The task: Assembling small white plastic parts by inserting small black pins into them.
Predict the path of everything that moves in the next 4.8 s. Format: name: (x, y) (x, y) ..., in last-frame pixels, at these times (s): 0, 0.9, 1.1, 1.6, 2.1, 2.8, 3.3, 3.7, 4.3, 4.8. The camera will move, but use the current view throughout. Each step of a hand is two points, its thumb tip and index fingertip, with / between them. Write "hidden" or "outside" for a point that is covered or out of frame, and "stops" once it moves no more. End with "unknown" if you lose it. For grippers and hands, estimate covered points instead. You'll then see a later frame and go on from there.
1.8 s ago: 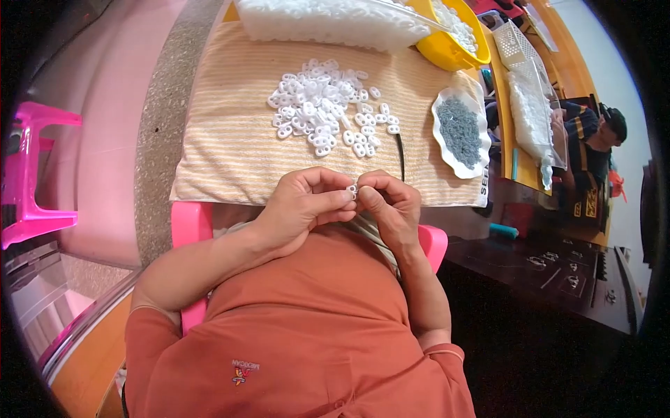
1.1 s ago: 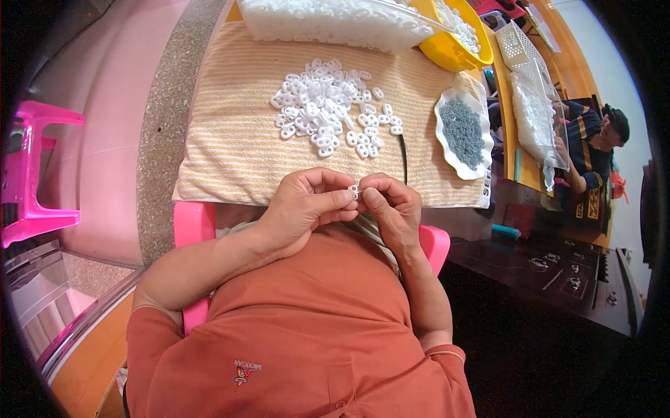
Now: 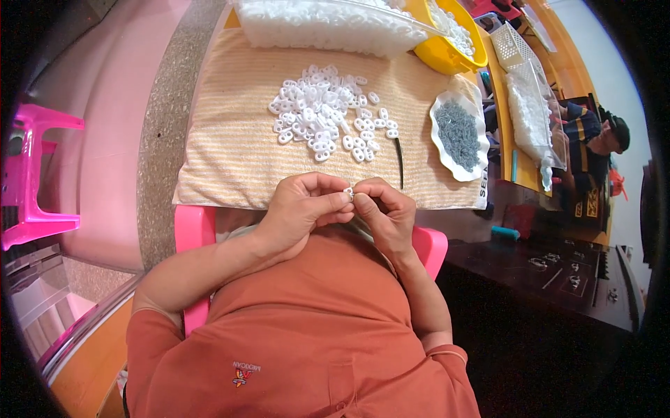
white oval two-hole shell: (368, 156) (372, 146) (372, 148) (370, 155) hidden hidden (369, 189) (366, 192) (366, 192) (361, 195)
right hand: (359, 197)/(355, 196) (374, 159)/(378, 153) (373, 158)/(376, 150) (371, 159)/(373, 153) (388, 171)/(383, 163) (380, 172)/(378, 162) (370, 201)/(366, 178) (368, 204)/(364, 180) (367, 205)/(364, 182) (361, 208)/(358, 184)

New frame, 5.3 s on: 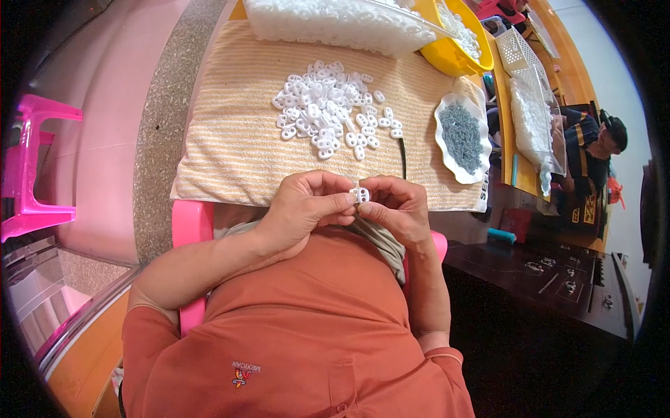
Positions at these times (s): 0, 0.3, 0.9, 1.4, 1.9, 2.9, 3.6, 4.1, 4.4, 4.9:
white oval two-hole shell: (363, 194) (363, 196) (363, 199) (364, 205) (364, 203) (364, 209) (361, 210) (410, 178) (519, 136) hidden
left hand: (349, 195)/(352, 187) (350, 196)/(352, 190) (351, 199)/(353, 192) (355, 202)/(355, 197) (353, 202)/(354, 198) (356, 205)/(354, 201) (354, 208)/(351, 205) (354, 201)/(356, 201) (353, 199)/(354, 198) (353, 196)/(352, 194)
right hand: (362, 208)/(360, 183) (362, 210)/(360, 186) (364, 211)/(359, 191) (365, 218)/(362, 193) (365, 217)/(361, 193) (361, 222)/(362, 199) (359, 222)/(359, 200) (406, 182)/(413, 175) (516, 133)/(530, 124) (453, 88)/(453, 78)

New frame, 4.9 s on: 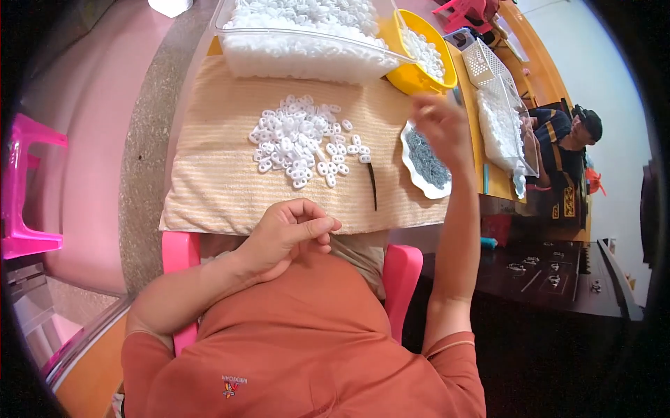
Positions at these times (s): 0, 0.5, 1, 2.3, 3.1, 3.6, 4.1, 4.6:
white oval two-hole shell: (364, 159) (362, 159) (364, 168) (359, 173) stops
thin black tool: (374, 186) (374, 186) (374, 199) stops
right hand: (416, 111)/(416, 102) (363, 163)/(369, 149) (365, 170)/(370, 162) (382, 182)/(381, 168) (352, 153)/(352, 145) (343, 146)/(343, 143) (338, 149)/(339, 145) (339, 187)/(339, 184)

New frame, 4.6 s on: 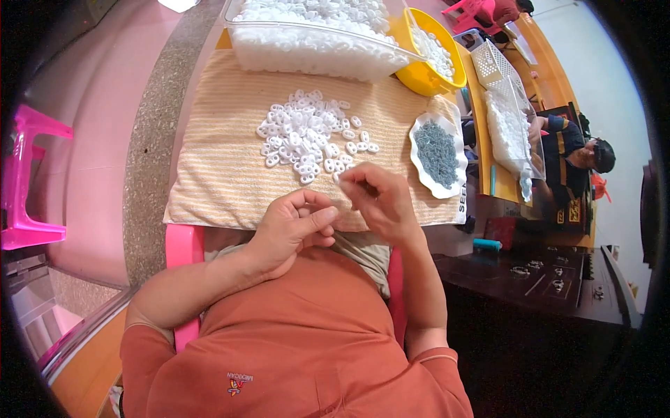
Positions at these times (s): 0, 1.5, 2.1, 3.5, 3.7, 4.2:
left hand: (329, 210)/(330, 208) (335, 227)/(340, 216) (338, 228)/(345, 219) (338, 230)/(344, 221) (337, 228)/(342, 220) (334, 219)/(337, 210)
right hand: (347, 183)/(348, 180) (356, 218)/(353, 208) (386, 172)/(384, 166) (386, 171)/(384, 165) (386, 171)/(383, 165) (385, 174)/(385, 171)

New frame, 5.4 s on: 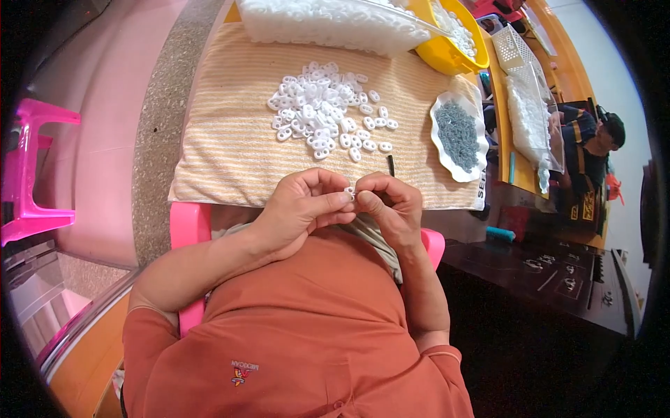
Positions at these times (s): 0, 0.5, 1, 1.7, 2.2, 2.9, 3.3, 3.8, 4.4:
right hand: (362, 195)/(358, 190) (362, 194)/(357, 192) (361, 195)/(357, 195) (357, 193)/(351, 193) (361, 193)/(354, 192) (356, 197)/(349, 197) (358, 194)/(352, 194) (364, 193)/(359, 191) (374, 150)/(378, 143)

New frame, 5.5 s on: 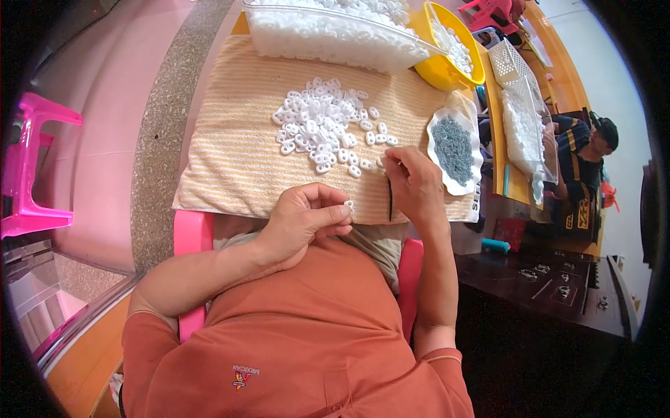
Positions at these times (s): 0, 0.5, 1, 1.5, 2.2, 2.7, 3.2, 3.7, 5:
white oval two-hole shell: hidden hidden hidden (372, 198) (364, 205) (363, 205) (362, 206) stops
right hand: (389, 161)/(392, 155) (407, 176)/(406, 167) (404, 178)/(403, 168) (373, 207)/(371, 186) (364, 215)/(363, 192) unknown

